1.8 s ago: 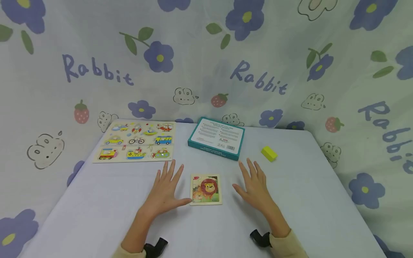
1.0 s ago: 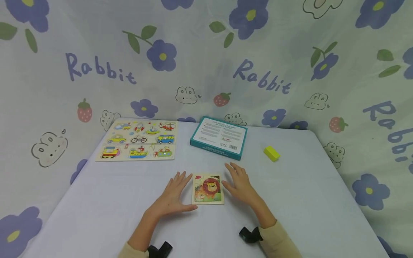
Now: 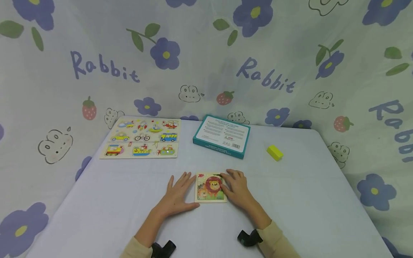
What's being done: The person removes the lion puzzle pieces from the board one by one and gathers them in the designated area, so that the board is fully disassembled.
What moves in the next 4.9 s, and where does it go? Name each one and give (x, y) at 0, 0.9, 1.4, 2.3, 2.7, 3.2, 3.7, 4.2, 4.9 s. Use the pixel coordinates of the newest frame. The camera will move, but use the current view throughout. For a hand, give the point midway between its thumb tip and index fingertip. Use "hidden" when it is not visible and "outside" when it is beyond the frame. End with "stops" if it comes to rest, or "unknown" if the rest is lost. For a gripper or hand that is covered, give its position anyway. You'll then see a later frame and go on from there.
dark green and red puzzle piece: (219, 178) (219, 178) (219, 178) (219, 178) (219, 178) (218, 177) (218, 177) (225, 175) (237, 173)
right hand: (217, 181) (216, 181) (215, 181) (215, 181) (215, 182) (216, 181) (216, 179) (223, 174) (235, 172)

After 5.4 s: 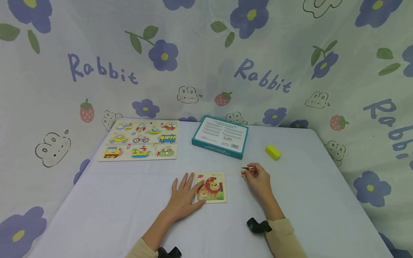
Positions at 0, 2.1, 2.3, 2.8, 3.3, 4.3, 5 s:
right hand: (244, 170) (252, 172) (252, 172) (251, 172) (239, 173) (214, 180) (212, 181)

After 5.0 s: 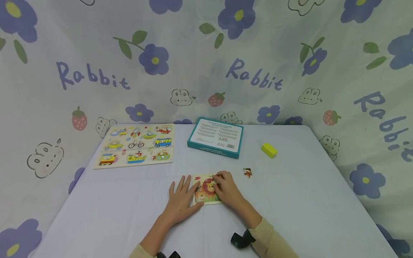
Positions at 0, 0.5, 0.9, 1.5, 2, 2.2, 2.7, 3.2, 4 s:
cream puzzle piece with red mane: (207, 179) (207, 179) (208, 179) (208, 180) (208, 179) (208, 178) (211, 178) (215, 176) (227, 172)
right hand: (209, 182) (209, 183) (209, 184) (209, 184) (210, 183) (210, 182) (213, 179) (217, 177) (229, 171)

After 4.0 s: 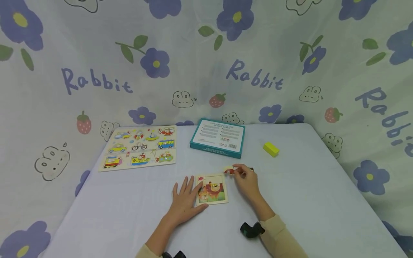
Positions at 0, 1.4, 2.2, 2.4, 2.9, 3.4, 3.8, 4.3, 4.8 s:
cream puzzle piece with red mane: (229, 171) (239, 172) stops
right hand: (231, 170) (240, 170) (240, 171) (240, 171) (240, 171) (240, 171) (239, 171) (235, 172) (220, 178)

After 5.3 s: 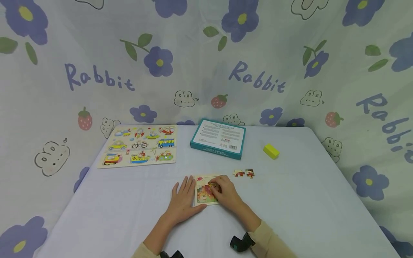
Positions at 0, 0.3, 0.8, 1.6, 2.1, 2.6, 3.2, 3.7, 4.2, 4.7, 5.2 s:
cream puzzle piece with red logo: (200, 181) (200, 181) (200, 181) (203, 179) (204, 179) (205, 177) (210, 175) (219, 172) (225, 171) stops
right hand: (206, 187) (203, 188) (200, 186) (200, 186) (200, 185) (202, 183) (207, 182) (217, 177) (224, 176) stops

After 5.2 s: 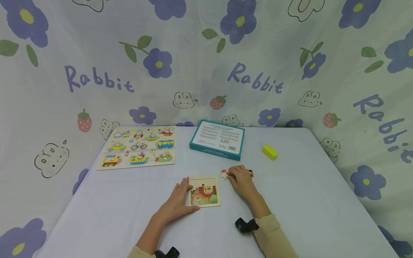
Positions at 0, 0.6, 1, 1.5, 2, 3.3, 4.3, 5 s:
lion face puzzle piece: (212, 190) (211, 190) (211, 190) (211, 190) (211, 190) (212, 190) (212, 189) (220, 185)
right hand: (224, 177) (223, 177) (215, 181) (209, 187) (207, 192) (207, 194) (212, 189) (220, 184)

